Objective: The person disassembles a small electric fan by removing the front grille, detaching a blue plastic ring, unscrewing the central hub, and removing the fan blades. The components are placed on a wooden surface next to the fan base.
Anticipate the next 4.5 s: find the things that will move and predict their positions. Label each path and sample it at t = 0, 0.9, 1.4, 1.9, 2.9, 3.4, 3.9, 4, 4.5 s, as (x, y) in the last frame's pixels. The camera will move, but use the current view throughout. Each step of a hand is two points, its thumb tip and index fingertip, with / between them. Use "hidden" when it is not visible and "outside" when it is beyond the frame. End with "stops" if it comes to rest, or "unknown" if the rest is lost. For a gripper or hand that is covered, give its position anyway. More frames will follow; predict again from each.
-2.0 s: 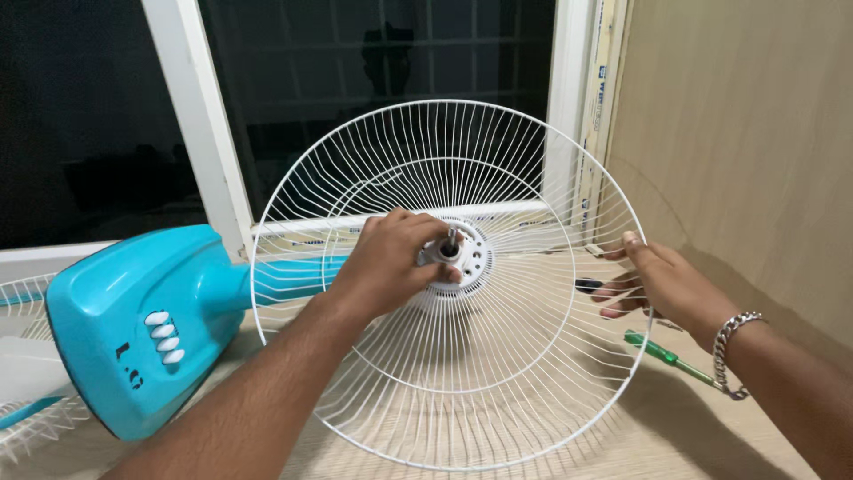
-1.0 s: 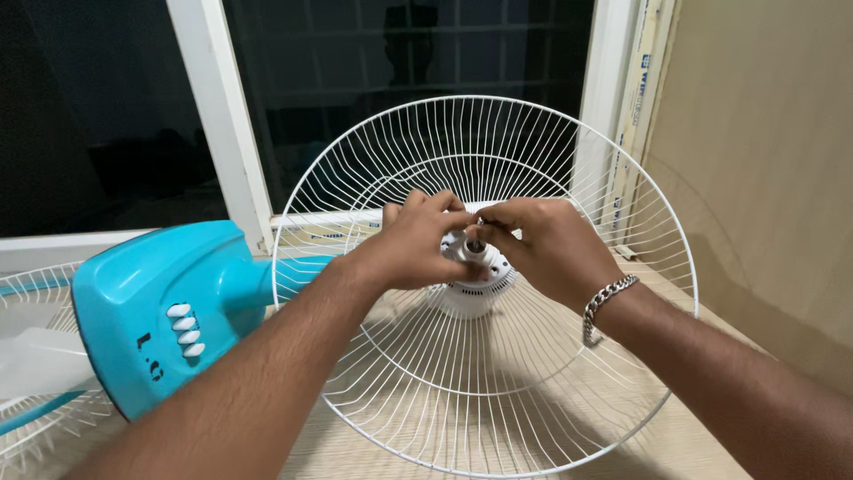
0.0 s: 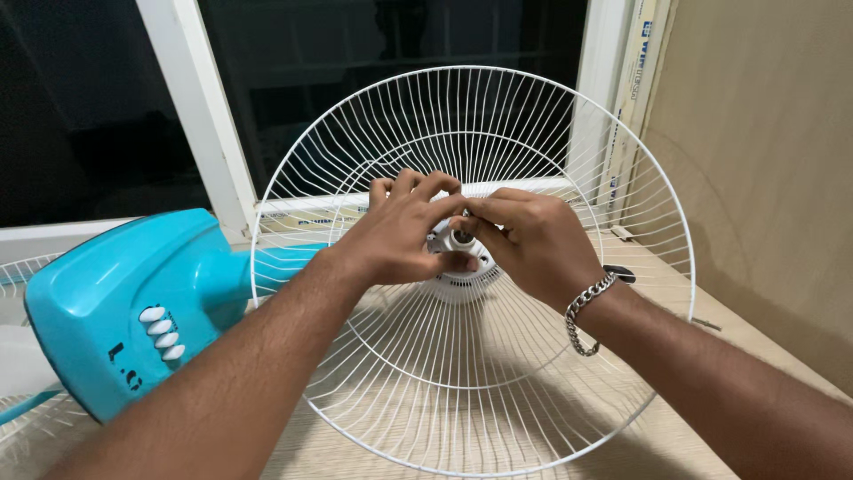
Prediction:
left hand: (481, 277)/(471, 211) (449, 266)/(481, 217) (475, 274)/(482, 210) (488, 262)/(469, 206) (453, 261)/(467, 225) (452, 261)/(466, 216) (474, 275)/(462, 213) (480, 272)/(461, 217) (492, 265)/(458, 221)
right hand: (465, 226)/(463, 214) (473, 229)/(465, 218) (474, 227)/(467, 215) (474, 224)/(469, 212) (469, 223)/(465, 207) (467, 222)/(471, 208) (466, 219)/(477, 206) stops

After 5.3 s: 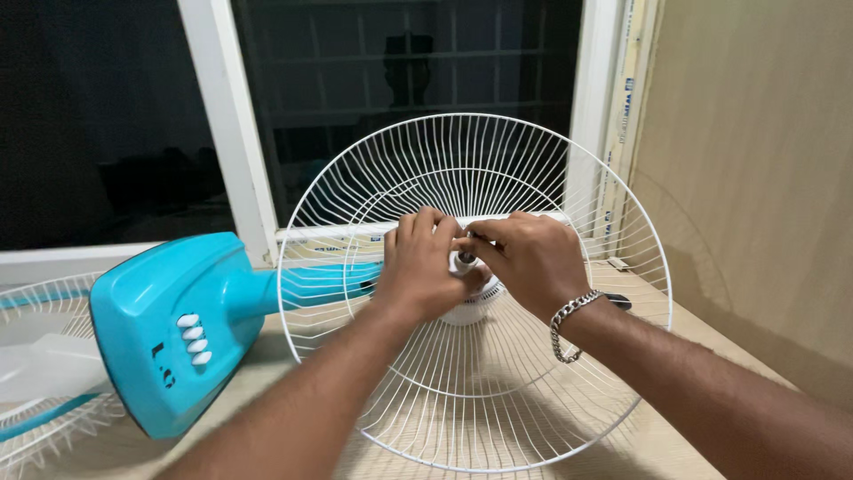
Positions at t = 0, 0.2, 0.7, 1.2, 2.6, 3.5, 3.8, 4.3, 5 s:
left hand: (487, 275)/(458, 238) (487, 267)/(447, 240) (482, 290)/(468, 248) (493, 287)/(473, 235) (475, 290)/(479, 238) (467, 282)/(475, 234) (481, 293)/(467, 238) (481, 280)/(483, 229) (488, 284)/(474, 240)

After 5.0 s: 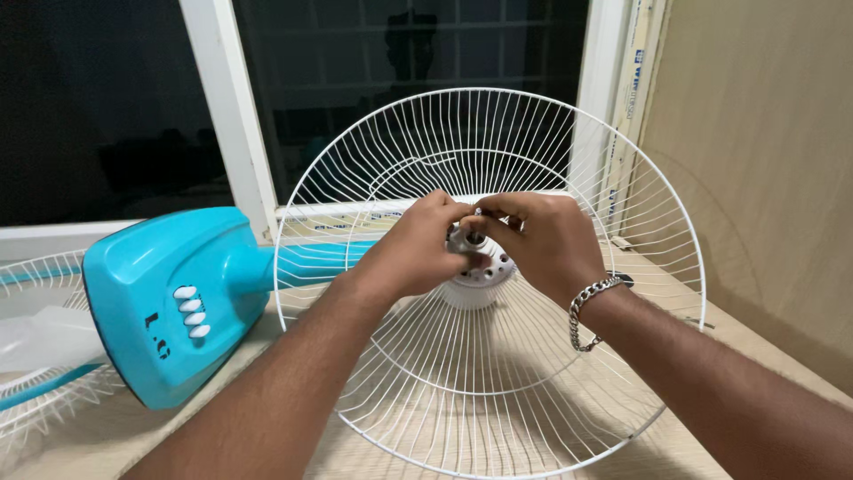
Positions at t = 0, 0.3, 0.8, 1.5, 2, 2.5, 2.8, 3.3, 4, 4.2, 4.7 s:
left hand: (493, 265)/(478, 219) (498, 260)/(468, 212) (475, 259)/(481, 209) (477, 255)/(494, 200) (498, 268)/(453, 233) (495, 265)/(487, 209) (502, 260)/(460, 225) (491, 265)/(481, 205) (480, 261)/(488, 199) (498, 269)/(481, 208) (487, 259)/(476, 200)

